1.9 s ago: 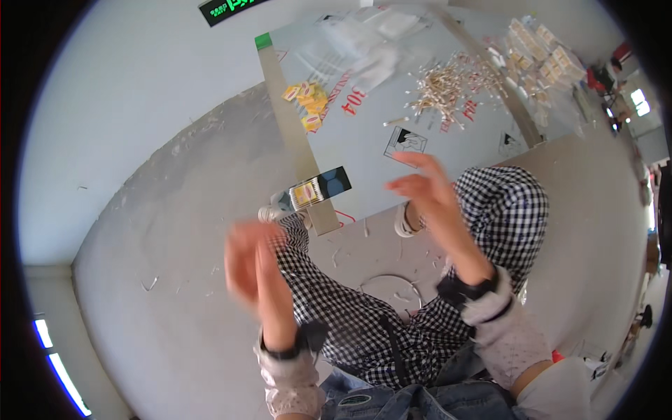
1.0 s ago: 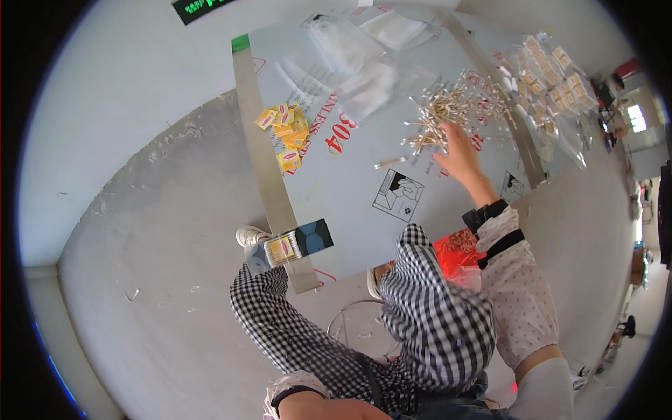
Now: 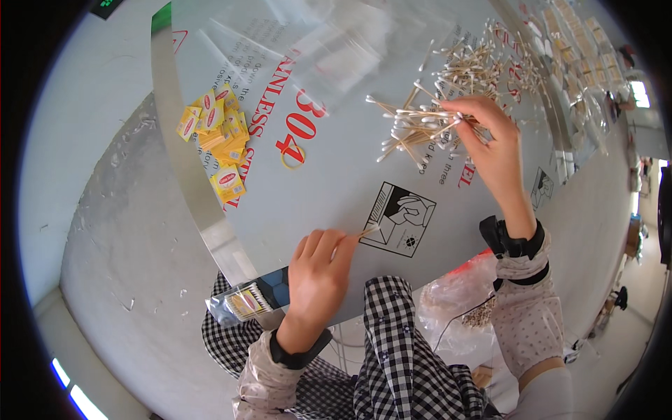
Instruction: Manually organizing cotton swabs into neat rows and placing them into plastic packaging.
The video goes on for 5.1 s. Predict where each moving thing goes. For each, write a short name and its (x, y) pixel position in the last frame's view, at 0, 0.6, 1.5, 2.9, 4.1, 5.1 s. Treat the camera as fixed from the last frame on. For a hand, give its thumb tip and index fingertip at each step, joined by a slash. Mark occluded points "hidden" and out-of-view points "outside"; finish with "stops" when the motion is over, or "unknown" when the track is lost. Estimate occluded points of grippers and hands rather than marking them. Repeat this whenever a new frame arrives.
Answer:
bunch of cotton swabs: (428, 126) (324, 220) (339, 213) (361, 228) (362, 211) (344, 222)
left hand: (345, 256)/(352, 239) (326, 249)/(325, 243) (386, 257)/(336, 201) (350, 264)/(356, 237) (397, 250)/(350, 196) (310, 223)/(313, 201)
right hand: (459, 117)/(449, 102) (355, 230)/(334, 218) (388, 213)/(380, 203) (410, 157)/(402, 152) (395, 246)/(389, 239) (445, 188)/(444, 186)

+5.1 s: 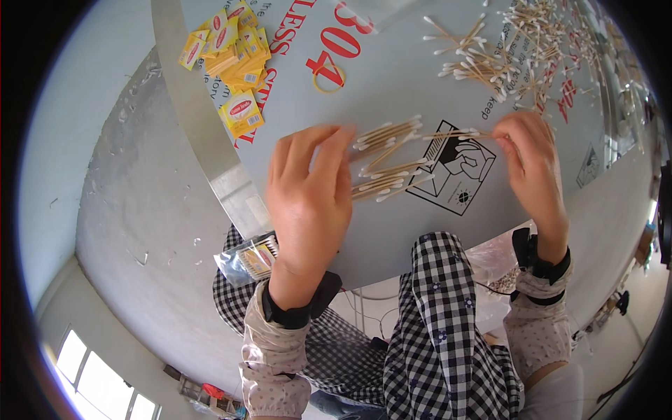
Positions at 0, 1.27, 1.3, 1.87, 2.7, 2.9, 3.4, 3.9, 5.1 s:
bunch of cotton swabs: (386, 163) hidden hidden (390, 169) (394, 176) (406, 169) (408, 155) (391, 166) (395, 167)
right hand: (503, 138)/(504, 135) (450, 135)/(449, 130) (451, 138)/(451, 133) (414, 132)/(403, 125) (413, 142)/(394, 137) (470, 118)/(460, 102) (473, 145)/(480, 110) (444, 107)/(428, 82) (501, 155)/(458, 92)

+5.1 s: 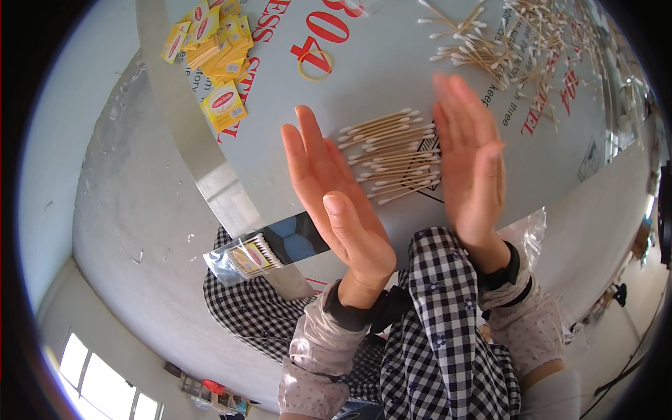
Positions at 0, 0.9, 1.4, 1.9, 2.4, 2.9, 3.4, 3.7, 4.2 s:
bunch of cotton swabs: (391, 156) (390, 145) (392, 144) (392, 144) (381, 146) (385, 147) (380, 149) (376, 144) (382, 145)
single cotton swab: hidden hidden (431, 149) (554, 217) hidden hidden hidden hidden hidden
left hand: (323, 192)/(279, 126) (437, 220)/(396, 158) (438, 218)/(395, 158) (433, 216)/(400, 161) (416, 218)/(390, 168) (418, 215)/(396, 168) (419, 241)/(405, 194) (405, 230)/(393, 177) (325, 209)/(277, 144)
right hand: (509, 144)/(459, 76) (442, 164)/(434, 147) (451, 162)/(443, 145) (565, 231)/(576, 216) (526, 198)/(535, 185) (437, 149)/(431, 137) (551, 234)/(553, 227) (545, 231)/(546, 224) (508, 143)/(449, 70)

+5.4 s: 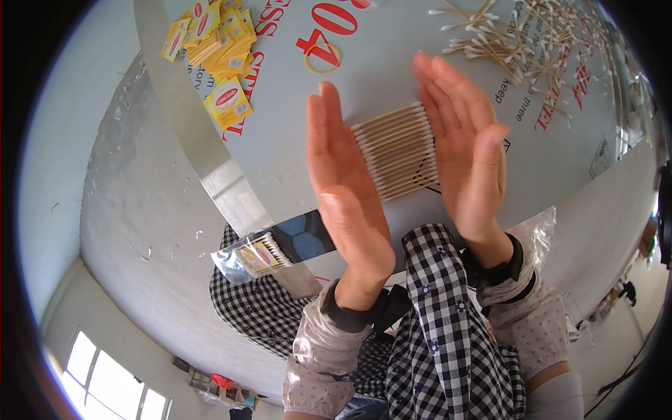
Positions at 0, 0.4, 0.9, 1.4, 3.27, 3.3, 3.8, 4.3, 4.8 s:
bunch of cotton swabs: (396, 151) (393, 151) (391, 143) (391, 140) (399, 138) (399, 138) (398, 138) (399, 140) (408, 150)
left hand: (314, 195)/(314, 92) (401, 254)/(408, 234) (397, 234)/(397, 209) (437, 212)/(378, 153) (449, 186)/(385, 119) stops
right hand: (520, 134)/(443, 54) (462, 213)/(456, 219) (446, 199)/(447, 203) (480, 170)/(476, 162) (452, 149)/(442, 146) (452, 147)/(442, 145) (449, 141)/(437, 134) (449, 133)/(433, 121) (445, 127)/(438, 120)

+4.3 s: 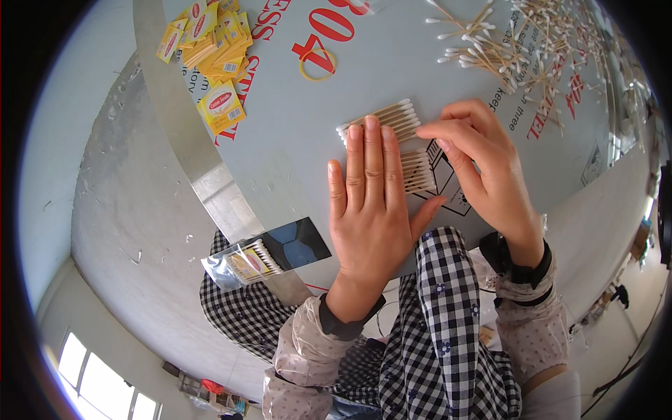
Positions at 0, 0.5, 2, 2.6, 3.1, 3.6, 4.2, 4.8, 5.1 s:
bunch of cotton swabs: (394, 148) (402, 158) (396, 184) (396, 184) (404, 189) (402, 190) (408, 196) hidden hidden
left hand: (441, 194)/(379, 127) (441, 195)/(381, 131) (298, 240)/(271, 155) (375, 239)/(335, 201) (392, 233)/(379, 218) (390, 232)/(381, 220) (397, 258)/(377, 228) (444, 186)/(405, 130) (424, 193)/(381, 146)
right hand: (444, 142)/(429, 130) (441, 136)/(434, 129) (483, 148)/(450, 102) (428, 159)/(422, 130) (422, 158)/(418, 138) (416, 157)/(414, 136) (446, 176)/(445, 141) (593, 386)/(613, 355) unknown

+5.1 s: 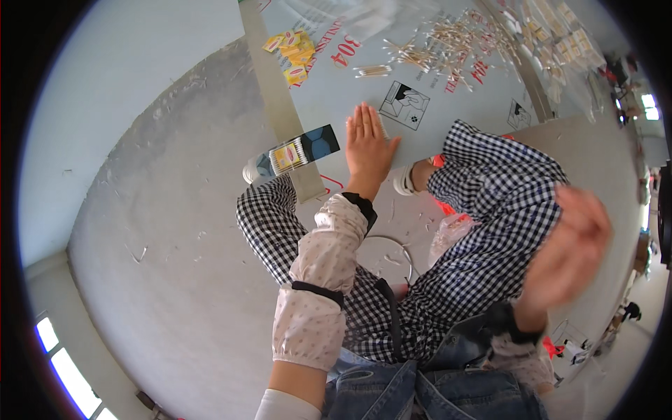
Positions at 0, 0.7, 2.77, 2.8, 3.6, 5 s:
small bunch of cotton swabs: (372, 71) (372, 71) (372, 71) (372, 71) (372, 71) (390, 115)
handful of cotton swabs: (412, 55) (412, 55) (412, 55) (412, 55) (412, 55) (386, 84)
left hand: (398, 138)/(370, 104) (326, 125)/(323, 108) (289, 134)/(294, 155) (289, 134)/(294, 154) (294, 136)/(296, 154) (376, 131)/(380, 119)
right hand: (594, 250)/(584, 187) (365, 111)/(370, 91) (326, 122)/(309, 100) (325, 123)/(308, 101) (320, 134)/(296, 109) (396, 89)/(395, 85)

